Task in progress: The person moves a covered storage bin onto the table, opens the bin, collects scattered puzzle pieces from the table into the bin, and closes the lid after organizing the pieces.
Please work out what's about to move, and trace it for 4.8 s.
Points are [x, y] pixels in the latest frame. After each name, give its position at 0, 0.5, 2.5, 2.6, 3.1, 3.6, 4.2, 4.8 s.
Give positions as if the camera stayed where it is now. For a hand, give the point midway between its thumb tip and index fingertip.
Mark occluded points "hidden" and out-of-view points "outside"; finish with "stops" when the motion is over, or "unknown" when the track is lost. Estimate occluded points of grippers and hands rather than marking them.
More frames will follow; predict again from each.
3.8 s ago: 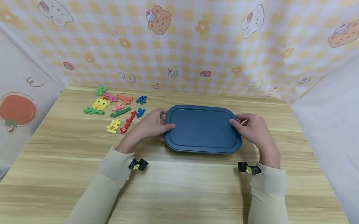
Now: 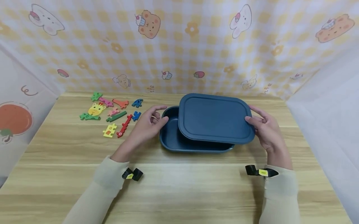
dark blue bin lid: [216, 118] [232, 122] [265, 136] [262, 136] [257, 137] stops
left hand: [165, 114] [162, 120] [159, 119] stops
right hand: [245, 111] [261, 113] [293, 128] [292, 127] [284, 133] [283, 134] [250, 116] [226, 120]

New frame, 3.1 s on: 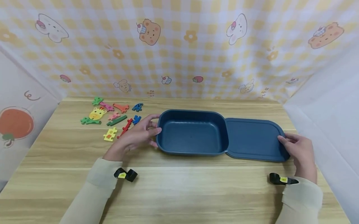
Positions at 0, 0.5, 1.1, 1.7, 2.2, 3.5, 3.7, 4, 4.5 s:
left hand: [159, 122] [159, 122] [159, 123] [158, 123] [158, 123] [151, 120] [145, 118] [138, 120] [138, 120]
right hand: [281, 136] [281, 136] [247, 119] [224, 123] stops

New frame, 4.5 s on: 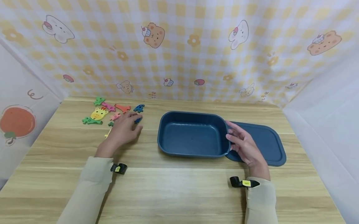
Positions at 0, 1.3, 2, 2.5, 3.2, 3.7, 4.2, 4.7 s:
small blue puzzle piece: [137, 120] [137, 118] [141, 119] [151, 120] [165, 130] [175, 138] stops
left hand: [139, 121] [138, 116] [142, 119] [152, 120] [172, 125] [176, 129] [148, 119] [130, 126]

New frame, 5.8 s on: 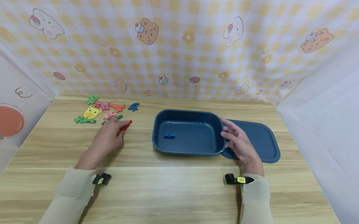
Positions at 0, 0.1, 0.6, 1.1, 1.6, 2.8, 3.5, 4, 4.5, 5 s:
long red puzzle piece: [124, 128] [124, 128] [124, 128] [127, 126] [135, 123] [158, 119] [170, 123] [174, 124] [178, 127] [177, 141]
left hand: [124, 128] [124, 128] [124, 129] [126, 127] [134, 122] [160, 117] [170, 124] [174, 126] [177, 130] [177, 129]

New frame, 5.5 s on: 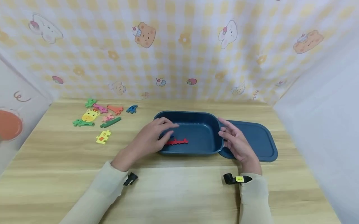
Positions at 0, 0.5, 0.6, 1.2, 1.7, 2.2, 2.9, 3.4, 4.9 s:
yellow puzzle piece with orange spot: [103, 137] [103, 137] [103, 137] [103, 137] [103, 135] [102, 135] [103, 132] [105, 131] [113, 129]
left hand: [173, 130] [145, 123] [138, 123] [107, 131] [103, 134] [103, 135] [104, 132] [106, 131] [113, 129]

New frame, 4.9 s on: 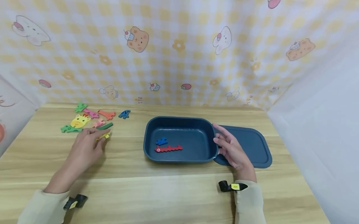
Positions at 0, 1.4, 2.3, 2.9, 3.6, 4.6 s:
yellow puzzle piece with orange spot: [103, 136] [121, 131] [138, 126] [151, 126] [162, 132] [174, 138]
left hand: [103, 135] [124, 130] [140, 125] [153, 126] [164, 131] [160, 130]

